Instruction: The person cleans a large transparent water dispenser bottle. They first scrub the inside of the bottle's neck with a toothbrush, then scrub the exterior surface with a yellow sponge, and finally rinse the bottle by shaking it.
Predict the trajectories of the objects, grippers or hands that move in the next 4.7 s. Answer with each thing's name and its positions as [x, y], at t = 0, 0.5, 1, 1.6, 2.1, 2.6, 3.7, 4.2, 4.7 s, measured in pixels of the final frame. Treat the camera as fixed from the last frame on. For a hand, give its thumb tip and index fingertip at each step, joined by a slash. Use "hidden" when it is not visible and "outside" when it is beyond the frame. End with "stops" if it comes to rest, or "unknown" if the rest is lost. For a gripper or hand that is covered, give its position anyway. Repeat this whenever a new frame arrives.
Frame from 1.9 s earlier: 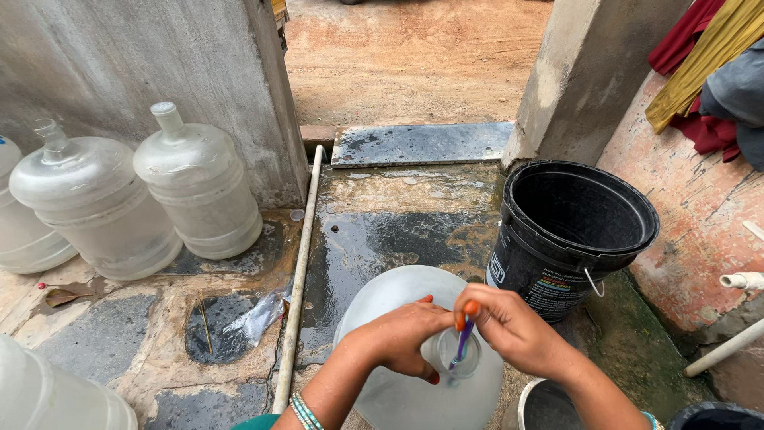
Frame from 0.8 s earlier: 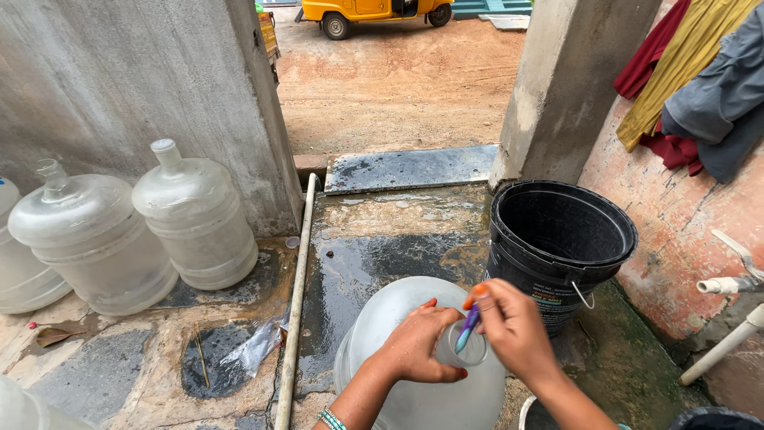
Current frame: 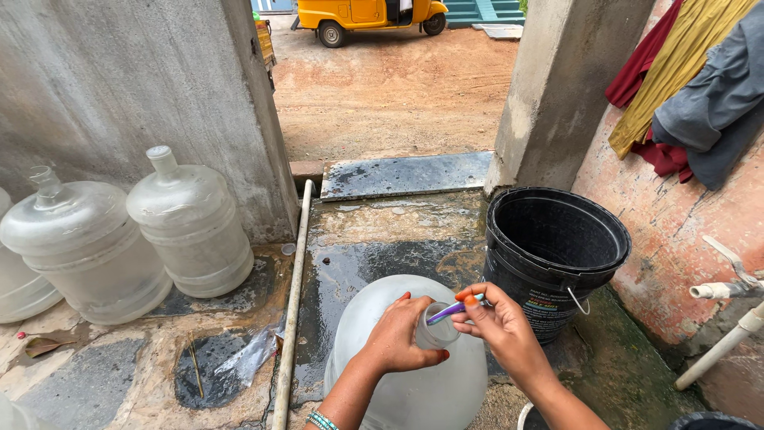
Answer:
purple and blue toothbrush: [443, 314] [448, 331] [449, 332] [451, 329] [452, 320] [464, 322] [490, 309] stops
left hand: [443, 360]/[434, 309] [443, 365]/[439, 320] [443, 360]/[435, 316] [447, 359]/[438, 318] [458, 348]/[437, 300] [450, 379]/[458, 321] [441, 366]/[448, 320] stops
right hand: [472, 301]/[461, 302] [466, 298]/[453, 309] [472, 302]/[460, 303] [467, 301]/[456, 305] [479, 295]/[466, 296] [500, 290]/[483, 294] [530, 275]/[513, 275] [542, 264]/[520, 272] [530, 270]/[509, 280]

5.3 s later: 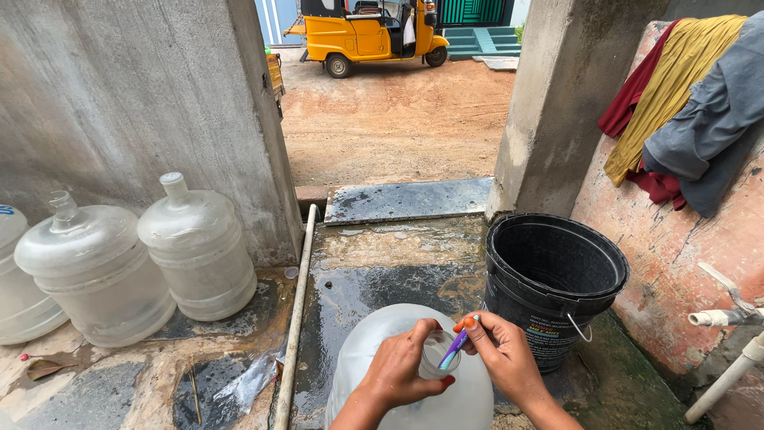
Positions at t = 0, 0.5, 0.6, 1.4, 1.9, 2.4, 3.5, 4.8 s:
purple and blue toothbrush: [451, 354] [460, 345] [474, 339] [448, 354] [462, 344] [484, 337] [489, 331] [466, 347]
left hand: [450, 383]/[436, 326] [438, 393]/[443, 337] [434, 388]/[440, 335] [441, 388]/[444, 335] [449, 388]/[449, 331] [440, 404]/[440, 344] [458, 387]/[446, 330] [449, 391]/[453, 338]
right hand: [467, 320]/[455, 331] [489, 313]/[474, 316] [510, 307]/[490, 312] [459, 321]/[448, 331] [488, 311]/[472, 318] [531, 292]/[509, 304] [531, 289]/[510, 298] [494, 313]/[478, 320]

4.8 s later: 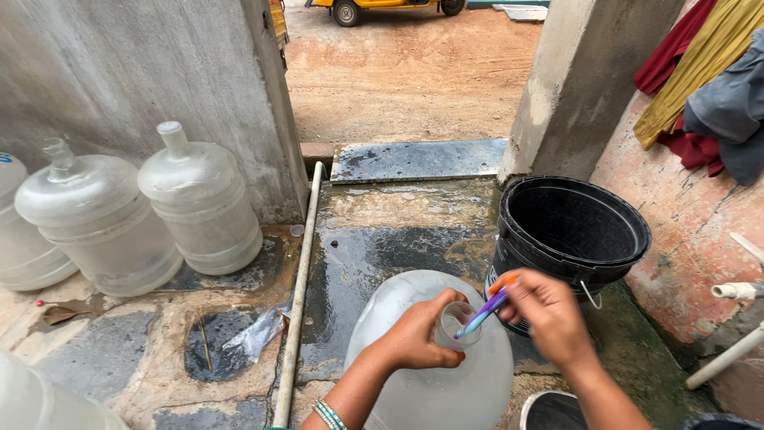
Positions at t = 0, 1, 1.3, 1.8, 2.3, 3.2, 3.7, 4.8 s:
large transparent water bottle: [429, 356] [428, 354] [431, 352] [412, 352] [413, 355] [413, 359] [415, 358] [422, 351]
purple and blue toothbrush: [479, 318] [505, 310] [472, 322] [460, 327] [464, 328] [513, 309] [497, 312] [470, 330]
left hand: [458, 360]/[464, 308] [469, 357]/[462, 297] [477, 353]/[459, 296] [458, 368]/[467, 297] [457, 364]/[463, 305] [454, 365]/[467, 311] [457, 366]/[471, 312] [450, 359]/[469, 305]
right hand: [510, 284]/[492, 290] [563, 266]/[535, 280] [489, 280]/[475, 300] [476, 287]/[463, 302] [487, 287]/[471, 297] [578, 253]/[551, 268] [538, 270]/[516, 285] [490, 292]/[476, 304]

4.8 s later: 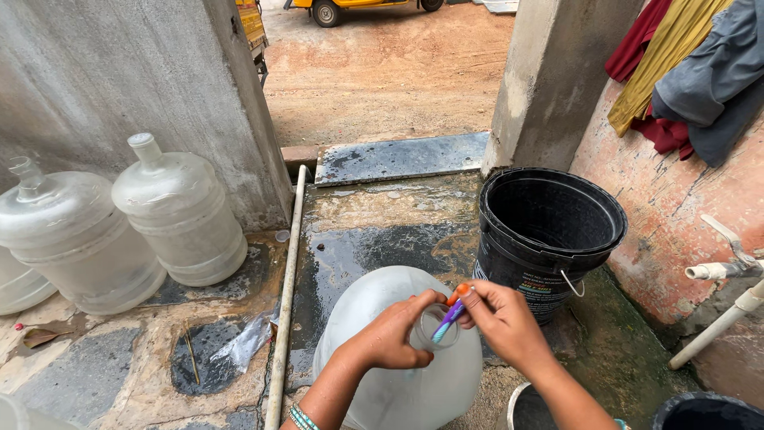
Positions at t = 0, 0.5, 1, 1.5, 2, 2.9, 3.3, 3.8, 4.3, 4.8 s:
purple and blue toothbrush: [445, 327] [461, 314] [494, 313] [494, 314] [446, 324] [440, 339] [475, 325] [483, 317] [467, 330] [483, 329]
left hand: [427, 357]/[444, 302] [427, 367]/[448, 318] [432, 364]/[454, 315] [434, 362]/[457, 312] [447, 352]/[440, 302] [427, 369]/[442, 317] [426, 365]/[447, 314] [454, 345]/[433, 296] [423, 368]/[427, 317] [420, 367]/[433, 317]
right hand: [463, 288]/[451, 300] [489, 268]/[475, 287] [550, 252]/[524, 269] [549, 257]/[522, 276] [456, 284]/[449, 301] [450, 293]/[444, 313] [513, 283]/[486, 300] [530, 291]/[502, 301] [502, 299]/[478, 312] [533, 298]/[504, 315]

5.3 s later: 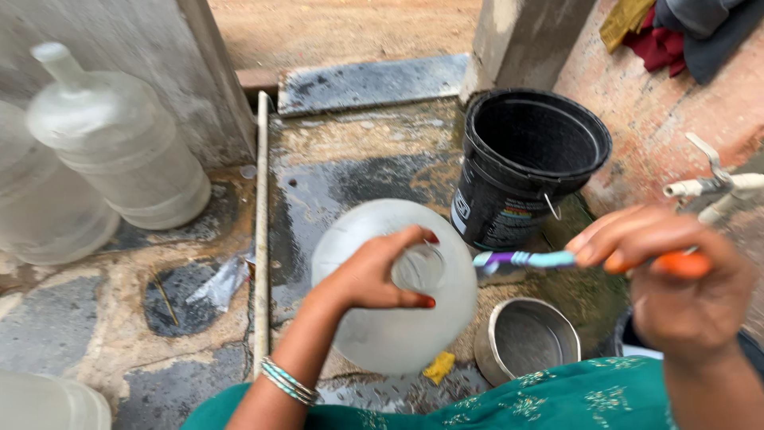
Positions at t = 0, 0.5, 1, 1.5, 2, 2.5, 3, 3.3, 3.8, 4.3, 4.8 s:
large transparent water bottle: [394, 285] [362, 271] [372, 252] [371, 252] [363, 261] [359, 266] [325, 276] [306, 277] [310, 288] [313, 285] [312, 278]
purple and blue toothbrush: [549, 259] [495, 327] [513, 349] stops
yellow sponge: [439, 367] [439, 367] [435, 357] [423, 354] [433, 303] [451, 209] [375, 225] [296, 306] [311, 213] [359, 242] [380, 249]
left hand: [427, 304]/[434, 242] [394, 266]/[392, 226] [403, 258]/[400, 217] [398, 245]/[392, 209] [395, 247]/[389, 212] [383, 251]/[380, 213] [330, 238]/[322, 233] [283, 234]/[269, 229] [300, 239]/[283, 235] [273, 252]/[260, 238] [281, 239]/[273, 237]
right hand: [643, 269]/[609, 269] [483, 331]/[485, 324] [451, 353]/[443, 338] [426, 357]/[424, 348] [517, 348]/[520, 340] [476, 234]/[477, 221] [397, 225]/[393, 216] [343, 317]/[333, 285] [333, 226]/[330, 207] [367, 258]/[373, 228] [402, 262]/[397, 242]

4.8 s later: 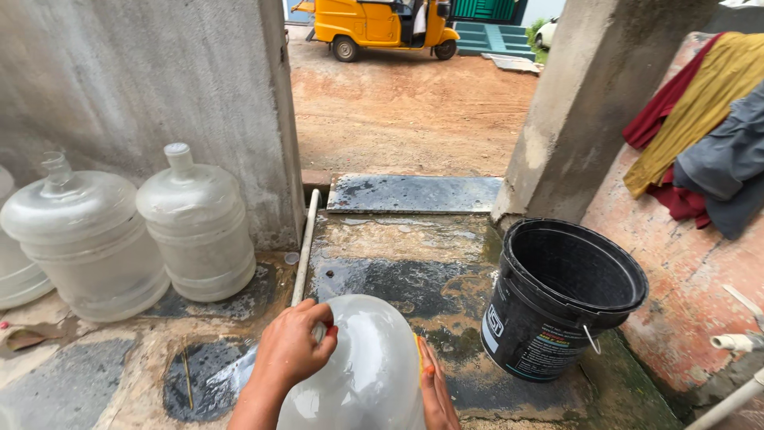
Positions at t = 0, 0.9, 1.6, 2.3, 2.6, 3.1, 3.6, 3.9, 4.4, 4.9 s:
large transparent water bottle: [355, 376] [348, 386] [350, 389] [343, 392] [359, 396] [361, 395] [362, 394] [363, 388] [364, 396] [367, 402]
yellow sponge: [420, 354] [417, 367] [425, 375] outside [467, 407] [384, 360] [438, 379] [392, 365] outside [395, 353]
left hand: [332, 332]/[325, 328] [301, 336]/[286, 320] [290, 339]/[272, 331] [275, 337]/[261, 332] [280, 335]/[265, 331] [283, 336]/[268, 332] [281, 333]/[265, 332] [278, 332]/[262, 331] [277, 330]/[258, 334] [280, 321]/[255, 335]
right hand: [436, 370]/[430, 346] [445, 376]/[423, 358] [444, 380]/[427, 365] [479, 408]/[431, 428] [492, 398]/[458, 406] [396, 409]/[392, 360] [439, 391]/[441, 369] [396, 417]/[402, 362] [503, 417]/outside [408, 389]/[400, 354]

